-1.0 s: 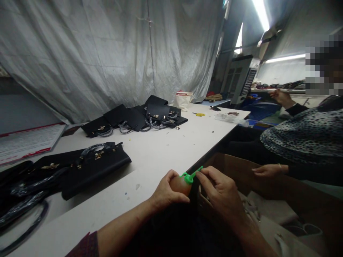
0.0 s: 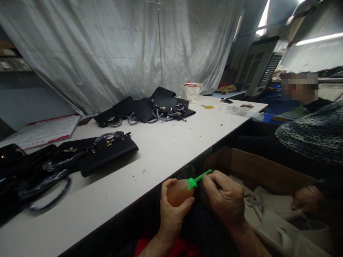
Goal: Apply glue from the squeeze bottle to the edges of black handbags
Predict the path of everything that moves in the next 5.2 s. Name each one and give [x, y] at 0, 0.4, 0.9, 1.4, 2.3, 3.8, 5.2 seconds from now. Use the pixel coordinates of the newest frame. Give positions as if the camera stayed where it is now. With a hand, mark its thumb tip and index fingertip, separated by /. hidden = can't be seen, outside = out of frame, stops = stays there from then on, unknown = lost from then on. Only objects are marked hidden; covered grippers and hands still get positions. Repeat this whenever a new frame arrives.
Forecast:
amber glue squeeze bottle with green nozzle: [180, 193] [173, 190] [176, 195] [178, 197] [181, 200] [184, 200] [201, 204]
left hand: [194, 198]/[176, 183] [184, 193]/[170, 184] [181, 196]/[175, 186] [185, 200]/[174, 187] [189, 204]/[178, 191] [189, 202]/[183, 192] [198, 193]/[204, 196]
right hand: [206, 175]/[208, 189] [228, 181]/[231, 195] [205, 187]/[200, 194] [198, 178]/[196, 177] [206, 180]/[206, 189] [204, 177]/[202, 182] [249, 166]/[248, 168]

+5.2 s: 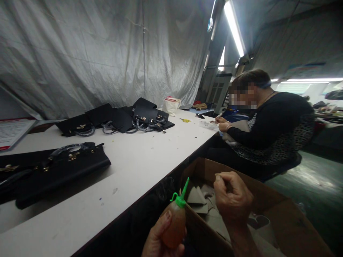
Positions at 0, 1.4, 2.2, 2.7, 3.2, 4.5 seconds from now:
amber glue squeeze bottle with green nozzle: [175, 223] [156, 216] [158, 220] [152, 214] [156, 218] [143, 204]
left hand: [172, 211]/[178, 213] [170, 221]/[150, 202] [165, 224]/[152, 211] [166, 220]/[148, 202] [163, 223]/[150, 208] [133, 194]/[150, 197]
right hand: [214, 178]/[213, 180] [188, 190]/[186, 192] [188, 189]/[190, 197] [186, 190]/[183, 192] [186, 187]/[188, 198] [173, 196]/[172, 192]

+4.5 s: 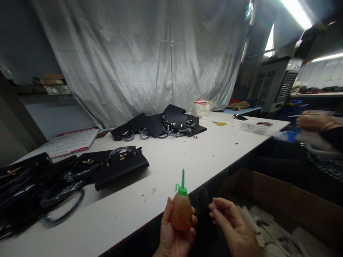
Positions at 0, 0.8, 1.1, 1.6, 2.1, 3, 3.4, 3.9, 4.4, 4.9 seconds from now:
amber glue squeeze bottle with green nozzle: [181, 210] [187, 213] [186, 216] [190, 221] [189, 220] [191, 217] [192, 221] [183, 210] [180, 163] [176, 163]
left hand: [171, 197]/[188, 204] [198, 221]/[179, 201] [199, 224]/[177, 201] [201, 229]/[180, 210] [203, 230]/[179, 206] [202, 222]/[183, 206] [204, 230]/[180, 207] [181, 202]/[180, 200] [178, 157]/[177, 157] [179, 173]/[172, 163]
right hand: [215, 209]/[212, 205] [212, 190]/[208, 191] [215, 192]/[214, 199] [217, 195]/[223, 209] [223, 196]/[222, 205] [222, 197]/[220, 207] [222, 196]/[222, 202] [211, 209]/[212, 222] unknown

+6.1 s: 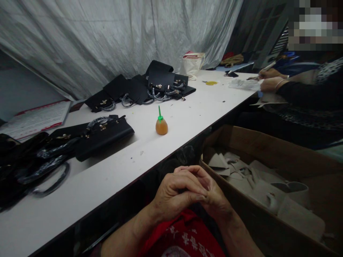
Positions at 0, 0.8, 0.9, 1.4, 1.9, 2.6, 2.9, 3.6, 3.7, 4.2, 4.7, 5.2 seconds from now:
left hand: [206, 194]/[209, 199] [177, 171]/[177, 153] [185, 171]/[190, 170] [216, 196]/[218, 198] [192, 187]/[194, 193] [206, 197]/[208, 200] [202, 203]/[201, 206] [189, 185]/[186, 186] [197, 194]/[194, 192] [197, 202]/[196, 205] [195, 198]/[189, 200] [198, 199]/[200, 200]
right hand: [198, 197]/[187, 171] [238, 186]/[198, 169] [226, 187]/[195, 169] unknown

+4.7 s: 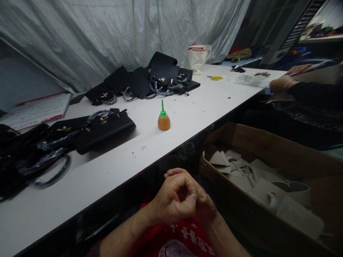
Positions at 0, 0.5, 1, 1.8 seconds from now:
left hand: [198, 196]/[193, 198] [202, 197]/[204, 198] [196, 202]/[194, 205] [179, 177]/[171, 177]
right hand: [197, 197]/[176, 172] [202, 198]/[179, 171] [197, 205]/[177, 173] [187, 180]/[177, 172]

